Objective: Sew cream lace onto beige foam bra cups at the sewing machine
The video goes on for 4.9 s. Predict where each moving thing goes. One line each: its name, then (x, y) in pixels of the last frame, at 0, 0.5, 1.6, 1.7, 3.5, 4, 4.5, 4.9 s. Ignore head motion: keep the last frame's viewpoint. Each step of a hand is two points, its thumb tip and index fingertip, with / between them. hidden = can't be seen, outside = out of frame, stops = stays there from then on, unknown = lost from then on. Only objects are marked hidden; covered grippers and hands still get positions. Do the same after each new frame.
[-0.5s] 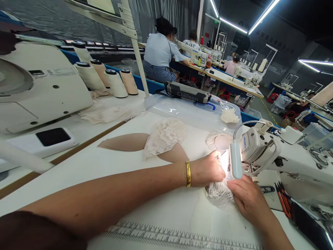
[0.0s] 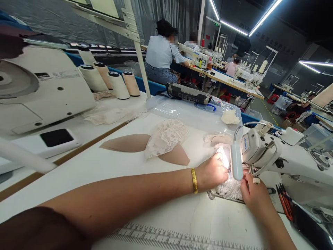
lace-covered bra cup: (228, 183) (227, 181) (226, 179) (226, 179) (223, 168) (222, 160) (223, 157) (224, 154)
lace-covered bra cup: (216, 140) (216, 140) (216, 140) (216, 140) (216, 140) (216, 140) (215, 150) (214, 158)
right hand: (245, 180)/(239, 176) (246, 185)/(237, 175) (242, 183)/(230, 175) (242, 183)/(230, 175) (240, 190)/(233, 193) (239, 186)/(233, 188) (239, 183)/(232, 181) (238, 182)/(233, 180)

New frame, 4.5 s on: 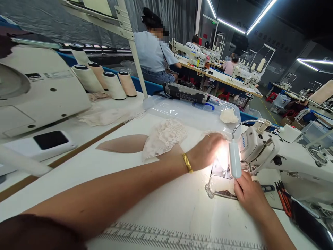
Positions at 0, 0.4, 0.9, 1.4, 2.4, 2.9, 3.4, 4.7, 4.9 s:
lace-covered bra cup: (222, 156) (223, 154) (223, 151) (223, 148) hidden hidden hidden hidden hidden
lace-covered bra cup: (212, 150) (210, 157) (203, 159) (203, 156) hidden hidden hidden hidden hidden
cream lace piece: (166, 135) (166, 135) (166, 135) (166, 135) (161, 140) (162, 249) (142, 224) (204, 192) (196, 224)

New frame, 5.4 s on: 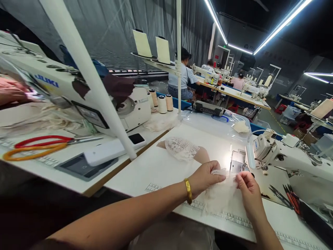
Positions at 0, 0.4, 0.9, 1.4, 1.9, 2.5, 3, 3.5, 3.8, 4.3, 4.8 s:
cream lace piece: (221, 192) (219, 194) (218, 195) (218, 194) (220, 195) (215, 201) (227, 171) (219, 162) (217, 163) (217, 162) (223, 155)
cream lace piece: (182, 149) (189, 150) (201, 135) stops
beige foam bra cup: (162, 144) (162, 144) (177, 150) (197, 156) (222, 164) (217, 199) (227, 171) hidden hidden hidden hidden
left hand: (229, 178)/(217, 175) (187, 156)/(191, 150) (185, 145)/(184, 136) unknown
right hand: (239, 175)/(237, 180) (234, 175)/(232, 181) (233, 178)/(231, 184) (233, 178)/(230, 184) (241, 172)/(233, 178) (233, 189)/(233, 196) (239, 179)/(230, 176) (246, 181)/(237, 179) (247, 184)/(237, 182) (245, 182)/(238, 179) (247, 178)/(242, 179)

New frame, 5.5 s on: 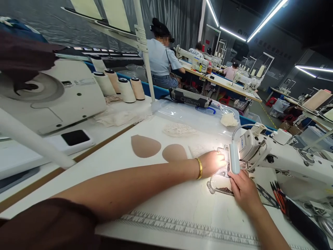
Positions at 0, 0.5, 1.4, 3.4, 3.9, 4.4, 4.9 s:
cream lace piece: (206, 151) (204, 180) (216, 206) hidden hidden (222, 201) (225, 199)
beige foam bra cup: hidden (207, 184) (219, 204) hidden hidden (223, 198) (226, 195)
left hand: (223, 168)/(220, 171) (207, 212)/(211, 207) unknown
right hand: (234, 180)/(228, 177) (215, 193)/(224, 175) (227, 211)/(235, 190) unknown

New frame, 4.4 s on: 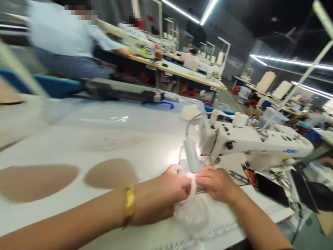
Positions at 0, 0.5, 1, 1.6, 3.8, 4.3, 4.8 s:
cream lace piece: (193, 207) (196, 204) (197, 202) (197, 197) (195, 183) (191, 186) (192, 180)
beige foam bra cup: (194, 203) (196, 199) (197, 196) (197, 193) (195, 181) (191, 186) (192, 180)
right hand: (200, 183)/(194, 189) (207, 181)/(196, 182) (209, 180)/(197, 179) (209, 180)/(198, 178) (206, 180)/(199, 172) (211, 178)/(200, 177) (199, 186)/(194, 180)

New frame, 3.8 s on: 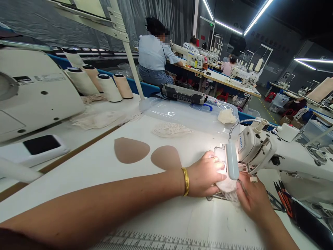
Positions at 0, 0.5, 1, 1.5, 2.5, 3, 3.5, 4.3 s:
cream lace piece: (227, 184) (222, 186) (224, 180) (224, 179) (227, 176) (225, 176) (221, 163) (221, 152)
beige foam bra cup: (227, 182) (222, 186) (224, 180) (224, 179) (227, 176) (225, 176) (222, 164) (222, 152)
left hand: (220, 187)/(221, 180) (213, 188)/(212, 188) unknown
right hand: (238, 185)/(232, 174) (241, 184)/(230, 179) (230, 188)/(226, 180) (240, 183)/(231, 178) (245, 179)/(238, 173) (245, 179)/(237, 174) (238, 192)/(233, 197) (238, 184)/(230, 178)

